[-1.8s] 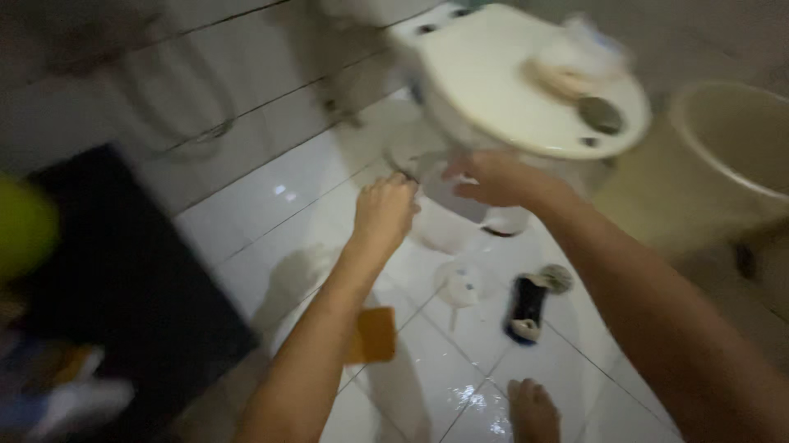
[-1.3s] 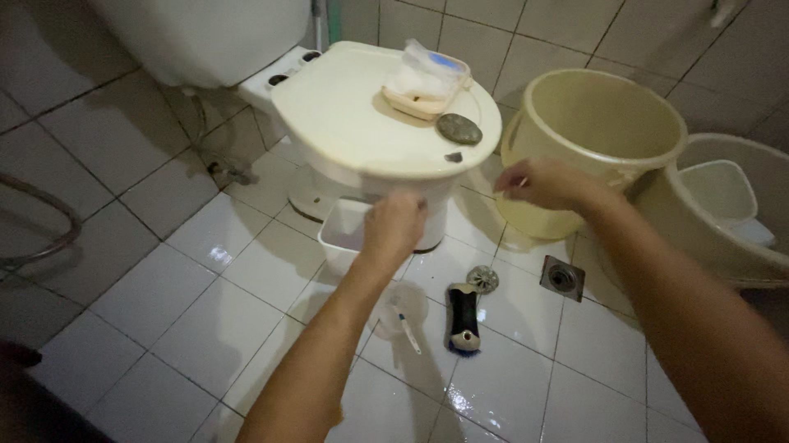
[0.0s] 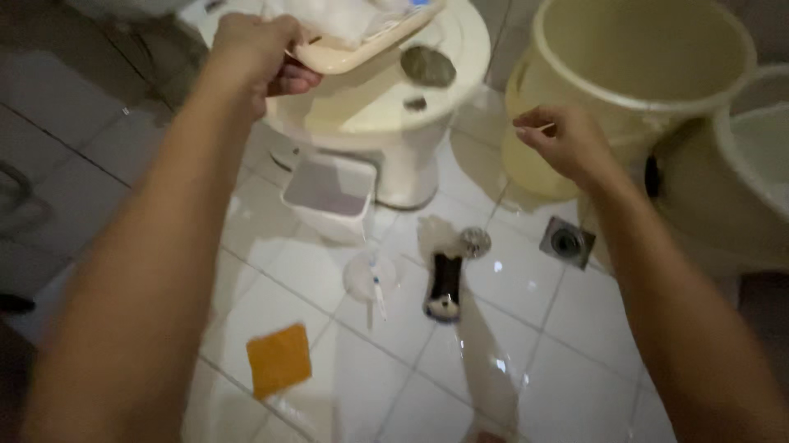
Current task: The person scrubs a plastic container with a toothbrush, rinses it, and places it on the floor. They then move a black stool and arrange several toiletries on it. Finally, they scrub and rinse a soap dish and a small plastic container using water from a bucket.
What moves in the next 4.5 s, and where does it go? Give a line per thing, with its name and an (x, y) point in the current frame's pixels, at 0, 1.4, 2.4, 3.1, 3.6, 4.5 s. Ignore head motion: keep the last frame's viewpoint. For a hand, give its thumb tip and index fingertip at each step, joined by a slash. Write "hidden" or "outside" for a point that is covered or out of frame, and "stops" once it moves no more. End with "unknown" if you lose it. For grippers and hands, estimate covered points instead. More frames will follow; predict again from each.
beige slotted soap dish tray: (357, 34) (509, 294) (456, 223) (446, 217) (441, 217) (437, 229)
beige soap dish base: (357, 54) (509, 310) (540, 257) (518, 281) (530, 295) (530, 295)
white soap in mesh pouch: (335, 17) (500, 294) (445, 223) (434, 219) (430, 220) (430, 232)
blue soap bar: (419, 2) (545, 275) (483, 201) (472, 193) (465, 194) (454, 207)
translucent mesh drawstring bag: (394, 10) (534, 276) (474, 199) (463, 193) (456, 194) (447, 209)
black and cream scrub brush: (444, 285) (444, 285) (444, 285) (444, 285) (459, 315) (490, 354)
left hand: (297, 24)/(312, 43) (487, 302)/(469, 290) (421, 238)/(410, 225) (414, 233)/(403, 223) (414, 236)/(401, 227) (419, 246)/(405, 236)
right hand: (519, 134)/(517, 123) (557, 287)/(559, 279) (551, 279)/(550, 281) (488, 316)/(492, 295) (461, 351)/(457, 337) (475, 324)/(475, 320)

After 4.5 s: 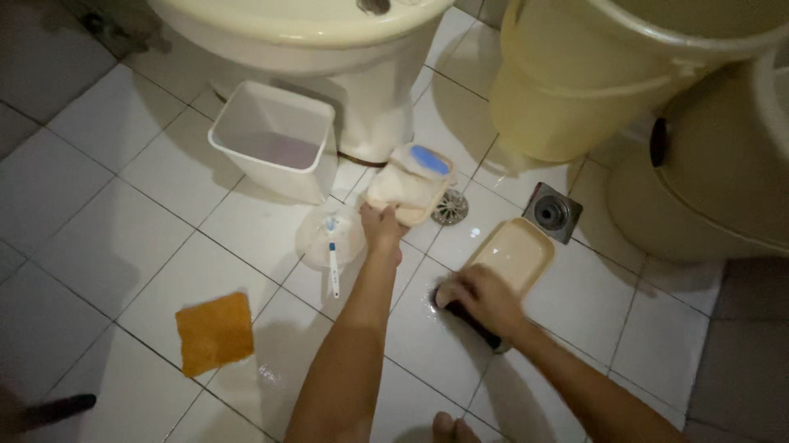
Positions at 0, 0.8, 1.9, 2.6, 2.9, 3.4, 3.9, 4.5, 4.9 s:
beige slotted soap dish tray: (411, 186) (417, 182) (405, 193) (468, 212) stops
beige soap dish base: (512, 260) (512, 260) (512, 260) (512, 260) (512, 260) (512, 260) (540, 254) (530, 243) (528, 230)
white soap in mesh pouch: (402, 190) (406, 184) (396, 192) (463, 218) stops
blue soap bar: (429, 160) (440, 155) (430, 169) (484, 185) stops
translucent mesh drawstring bag: (420, 162) (430, 155) (422, 169) (479, 189) stops
black and cream scrub brush: (471, 316) (594, 316) stops
blue and white toothbrush: (333, 258) (361, 253) (671, 262) stops
white plastic water dipper: outside outside outside (780, 104) outside outside outside (704, 217) (672, 242)
left hand: (394, 206)/(380, 196) (398, 201)/(380, 194) (379, 214)/(349, 201) (788, 183)/outside outside (715, 224)/outside (553, 251)/(564, 238) (539, 227)/(534, 222) (548, 216)/(537, 219)
right hand: (454, 287)/(454, 283) (368, 294)/(352, 277) (725, 201)/(740, 186) outside outside outside outside (734, 303)/(710, 290) (703, 318)/(682, 312)

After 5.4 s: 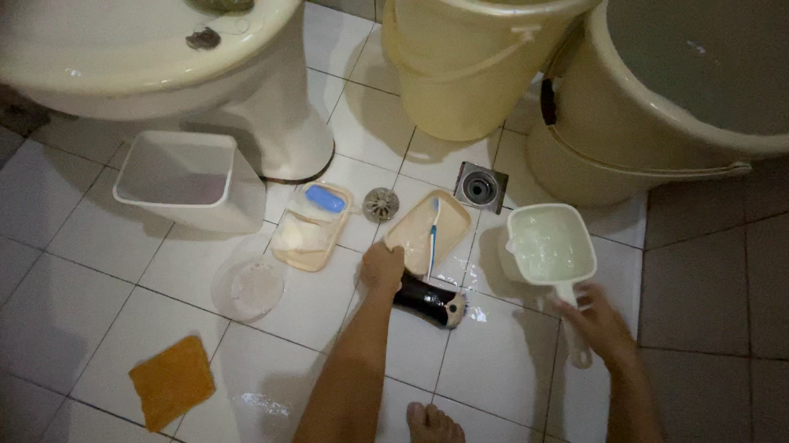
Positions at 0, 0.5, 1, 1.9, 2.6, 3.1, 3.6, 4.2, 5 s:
beige soap dish base: (428, 231) (461, 215) (408, 229) (438, 223) (445, 206) (407, 224) (418, 240) (419, 231) (421, 232)
black and cream scrub brush: (427, 300) (427, 300) (409, 307) (397, 329) stops
blue and white toothbrush: (433, 237) (433, 237) (433, 237) (433, 237) (433, 237) (451, 275) (449, 242) (446, 251) (463, 235)
left hand: (398, 248)/(388, 253) (437, 226)/(436, 220) (377, 247)/(363, 241) (414, 237)/(406, 209) (421, 213)/(413, 190) (377, 247)/(375, 217) (388, 258)/(379, 233) (384, 243)/(375, 224) (389, 248)/(385, 231)
right hand: (563, 298)/(579, 292) (432, 244)/(429, 251) (442, 323)/(433, 298) (573, 236)/(562, 235) (522, 206)/(527, 207) (453, 278)/(462, 275) (465, 249)/(450, 239) (463, 267)/(446, 246) (468, 257)/(464, 241)

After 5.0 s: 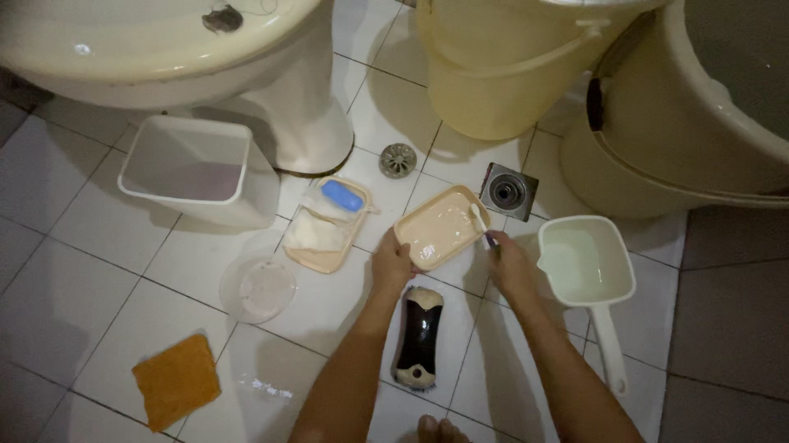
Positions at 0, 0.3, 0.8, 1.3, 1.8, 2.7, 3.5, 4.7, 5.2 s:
beige slotted soap dish tray: (329, 225) (329, 225) (329, 225) (329, 225) (329, 225) (329, 225) (329, 225) (358, 216) (347, 217)
beige soap dish base: (440, 229) (439, 231) (436, 230) (473, 222) (437, 229) (465, 238) (438, 237) (395, 267) (395, 267)
white soap in mesh pouch: (317, 233) (317, 233) (317, 233) (317, 233) (317, 233) (317, 233) (317, 233) (348, 223) (412, 247)
blue soap bar: (341, 196) (341, 196) (341, 196) (341, 196) (341, 196) (341, 196) (341, 196) (382, 182) (372, 185)
translucent mesh drawstring bag: (335, 201) (335, 201) (335, 201) (335, 201) (335, 201) (335, 201) (335, 201) (373, 188) (362, 193)
blue and white toothbrush: (487, 234) (477, 221) (473, 242) (468, 319) stops
white plastic water dipper: (586, 261) (586, 261) (586, 261) (586, 261) (557, 245) (550, 165) (601, 251) (564, 261) (564, 261)
left hand: (407, 245)/(402, 226) (406, 245)/(402, 225) (404, 248)/(392, 228) (415, 220)/(413, 194) (414, 243)/(395, 222) (440, 213)/(433, 206) (410, 235)/(394, 218) (364, 248)/(349, 235) (354, 249)/(329, 237)
right hand: (489, 256)/(486, 238) (483, 241)/(475, 228) (487, 257)/(478, 243) (517, 275)/(499, 281) (520, 265)/(514, 267) (518, 190)/(504, 195) (561, 252)/(555, 253) (380, 237)/(385, 220) (443, 231)/(446, 236)

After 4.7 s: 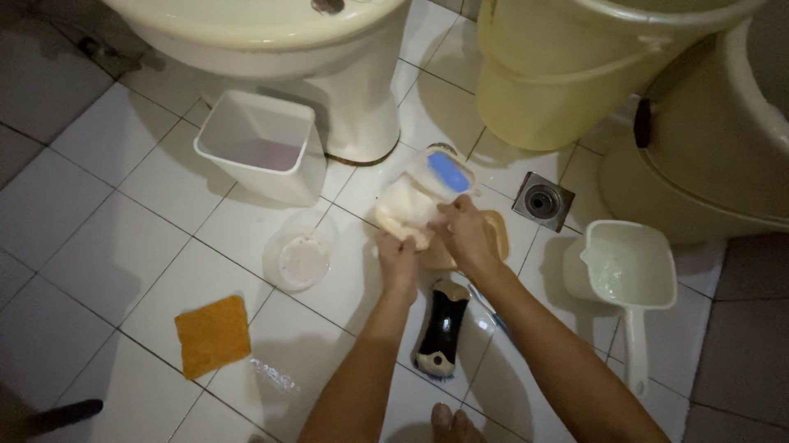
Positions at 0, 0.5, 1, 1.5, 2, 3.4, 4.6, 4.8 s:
beige slotted soap dish tray: (422, 201) (410, 200) (408, 198) (412, 200) (420, 208) (365, 192) (408, 175) (446, 188)
white soap in mesh pouch: (409, 207) (467, 239) (459, 251) (388, 241) stops
blue soap bar: (449, 172) (436, 175) (430, 171) (441, 176) hidden (427, 236) stops
translucent mesh drawstring bag: (441, 176) (429, 180) (422, 176) (434, 182) (435, 187) (427, 227) outside outside
left hand: (413, 237)/(399, 223) (402, 237)/(379, 222) (395, 235)/(375, 222) (399, 239)/(378, 222) (407, 242)/(390, 221) (358, 233)/(335, 216) (385, 212)/(374, 192) (419, 222)/(406, 203)
right hand: (434, 226)/(440, 212) (498, 229)/(499, 235) (494, 256)/(510, 238) (435, 216)/(453, 184) (433, 203)/(437, 169) (447, 226)/(449, 220) (473, 124)/(466, 107) (533, 183)/(533, 172)

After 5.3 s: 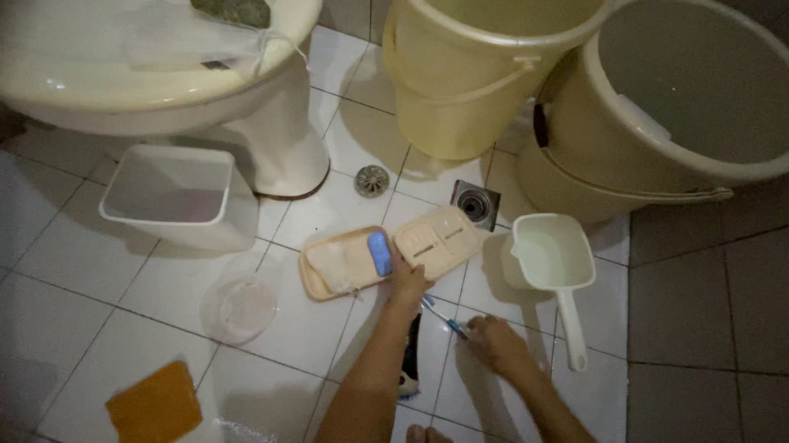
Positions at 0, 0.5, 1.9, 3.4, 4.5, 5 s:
beige slotted soap dish tray: (436, 242) (442, 237) (454, 249) (424, 254) (427, 244) (431, 241)
blue and white toothbrush: (454, 325) (464, 327) (467, 322) (450, 256) (473, 258) (468, 244)
white plastic water dipper: (551, 252) (553, 250) (583, 263) stops
left hand: (422, 267)/(403, 248) (406, 255)/(395, 239) (426, 266)/(409, 263) (411, 282)/(395, 262) (409, 270)/(384, 246) (411, 266)/(396, 248)
right hand: (469, 337)/(472, 329) (547, 296)/(538, 302) (472, 333)/(476, 322) (457, 258)/(453, 250) (478, 273)/(471, 258) (473, 250)/(468, 240)

